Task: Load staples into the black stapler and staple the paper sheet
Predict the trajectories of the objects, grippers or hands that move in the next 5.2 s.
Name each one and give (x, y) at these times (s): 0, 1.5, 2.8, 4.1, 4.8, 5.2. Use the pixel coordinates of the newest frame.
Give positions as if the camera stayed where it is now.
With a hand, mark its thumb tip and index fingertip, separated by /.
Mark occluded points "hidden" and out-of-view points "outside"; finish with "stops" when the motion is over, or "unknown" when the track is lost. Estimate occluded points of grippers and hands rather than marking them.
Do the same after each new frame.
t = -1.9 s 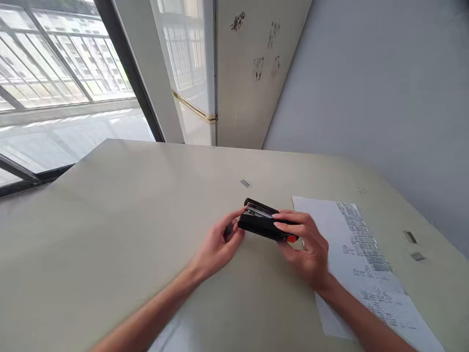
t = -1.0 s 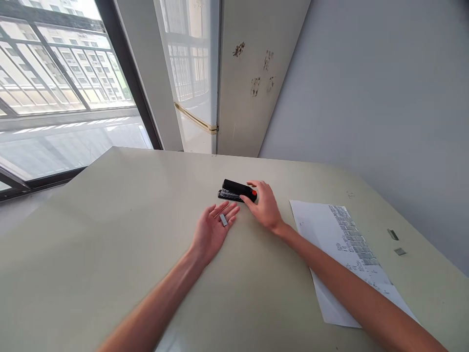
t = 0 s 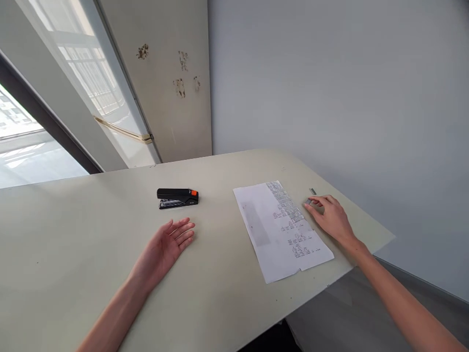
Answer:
black stapler: (178, 198) (178, 198) (197, 194) (225, 221) stops
printed paper sheet: (279, 227) (202, 270) (185, 277) (167, 276) stops
strip of staples: (192, 196) (192, 196) (192, 196) (192, 196) (183, 185) hidden
left hand: (176, 224)/(186, 219) (202, 252)/(204, 231) (180, 261)/(185, 233) (187, 220)/(191, 215) (187, 186)/(188, 191) (183, 206)/(179, 218)
right hand: (307, 204)/(307, 199) (252, 261)/(244, 251) (202, 198)/(205, 191) (239, 206)/(232, 215) (239, 205)/(233, 215) (240, 207)/(235, 217)

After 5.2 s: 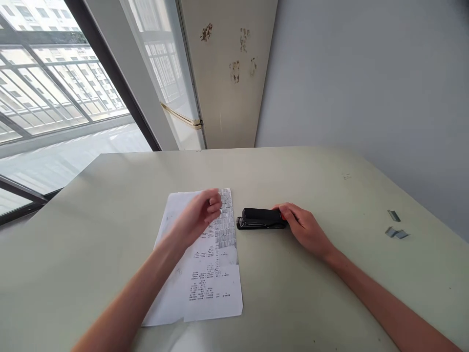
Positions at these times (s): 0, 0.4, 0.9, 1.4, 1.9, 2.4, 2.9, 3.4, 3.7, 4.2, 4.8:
black stapler: (263, 218) (264, 218) (269, 220) (270, 220) (270, 220) (271, 223) (270, 223) (268, 219) (267, 218) (266, 216) (265, 229)
strip of staples: hidden hidden hidden hidden (201, 213) (208, 209) (214, 204) (237, 224) (236, 224) (235, 227) hidden
left hand: (221, 192)/(215, 203) (247, 226)/(242, 219) (236, 227)/(232, 224) (212, 205)/(216, 210) (202, 204)/(207, 202) (205, 207)/(205, 212) (215, 207)/(219, 205) (238, 228)/(239, 225) (237, 226)/(238, 224) (231, 232)/(233, 230) (249, 235)/(240, 238)
right hand: (283, 206)/(272, 216) (270, 224)/(267, 216) (277, 225)/(275, 220) (278, 226)/(277, 220) (279, 227)/(277, 221) (279, 228)/(278, 221) (279, 228)/(277, 221) (279, 226)/(277, 221) (278, 226)/(277, 221) (279, 225)/(277, 220) (274, 235)/(270, 230)

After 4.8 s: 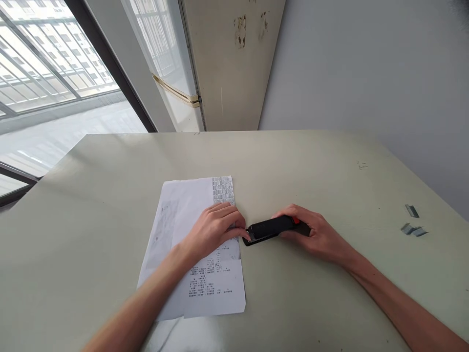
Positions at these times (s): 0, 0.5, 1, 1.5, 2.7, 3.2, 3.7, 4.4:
black stapler: (274, 228) (276, 230) (275, 233) (279, 232) (257, 240) (262, 240) (262, 239) (288, 229)
printed paper sheet: (195, 244) (196, 243) (192, 287) (209, 264) (231, 251) stops
left hand: (252, 231)/(242, 232) (208, 282)/(213, 245) outside/(184, 332) (177, 336)/(218, 306) (253, 291)/(264, 256) (253, 285)/(263, 252) (253, 284)/(262, 252) (253, 281)/(263, 247)
right hand: (281, 230)/(276, 224) (281, 234)/(277, 225) (281, 238)/(278, 229) (282, 239)/(278, 229) (235, 212)/(233, 204) (241, 212)/(236, 203) (242, 212)/(237, 202) (241, 216)/(236, 202)

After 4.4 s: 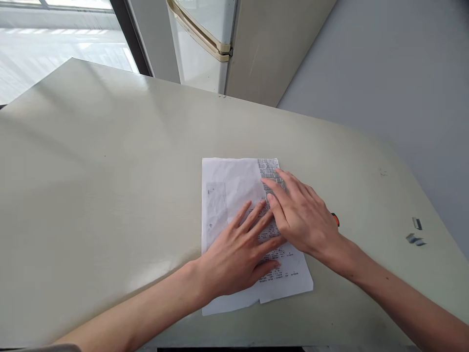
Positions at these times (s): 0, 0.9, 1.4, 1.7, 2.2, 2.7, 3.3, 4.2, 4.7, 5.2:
black stapler: (331, 219) (308, 229) (305, 224) (309, 223) (317, 221) (316, 219) (315, 214) (405, 196) (284, 187) (279, 193)
printed paper sheet: (249, 231) (234, 227) (213, 212) (213, 210) (207, 208) (218, 199) (209, 200) (379, 224) (365, 231) (365, 231)
left hand: (279, 264)/(294, 233) (260, 270)/(279, 242) (241, 242)/(253, 205) (236, 237)/(250, 198) (180, 191)/(176, 155) (243, 231)/(258, 198) (176, 212)/(189, 181) (351, 228)/(346, 216) (249, 187)/(245, 175) (251, 196)/(245, 195)
right hand: (275, 197)/(265, 182) (317, 212)/(300, 220) (328, 201)/(305, 216) (327, 199)/(306, 216) (329, 200)/(309, 215) (329, 198)/(309, 214) (303, 215)/(306, 210) (374, 199)/(378, 195) (273, 193)/(278, 187) (301, 180)/(280, 184)

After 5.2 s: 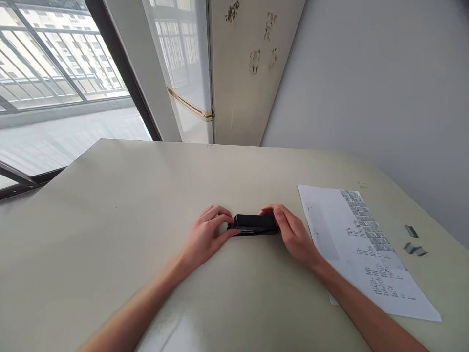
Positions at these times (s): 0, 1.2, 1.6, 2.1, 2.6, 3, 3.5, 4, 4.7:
black stapler: (256, 224) (252, 230) (242, 244) (265, 219) (261, 215) (228, 175) (225, 167) stops
strip of staples: hidden hidden (208, 219) (200, 213) (219, 227) (203, 216) (214, 224) (231, 253) (416, 226)
left hand: (237, 228)/(233, 228) (203, 198)/(224, 206) (208, 207)/(222, 207) (217, 214)/(216, 200) (236, 235)/(236, 210) (197, 202)/(214, 200) (207, 204)/(228, 211) (231, 218)/(254, 228) (232, 214)/(250, 220)
right hand: (275, 209)/(262, 214) (265, 240)/(254, 238) (253, 255)/(237, 264) (267, 228)/(271, 220) (258, 222)/(266, 214) (225, 177)/(234, 173) (214, 232)/(205, 224) (233, 258)/(228, 255) (407, 224)/(398, 218)

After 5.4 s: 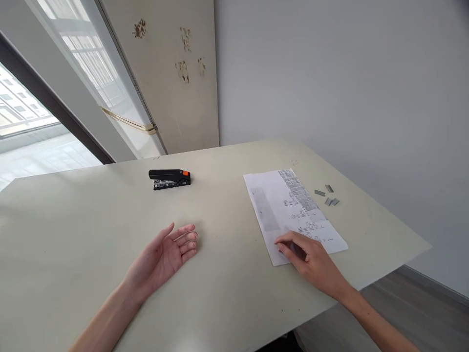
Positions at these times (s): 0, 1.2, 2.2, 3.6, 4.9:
black stapler: (170, 179) (170, 179) (170, 179) (170, 179) (252, 222)
printed paper sheet: (290, 214) (206, 279) (177, 280) (173, 277) (170, 295)
bunch of staple strips: (332, 197) (332, 197) (234, 189) (202, 191) (202, 191)
left hand: (180, 227)/(192, 228) (206, 263)/(210, 233) (176, 264)/(180, 233) (175, 265)/(180, 235) (180, 250)/(185, 241)
right hand: (280, 245)/(275, 249) (292, 248)/(288, 238) (230, 191)/(227, 185) (194, 169)/(195, 171) (255, 225)/(250, 216)

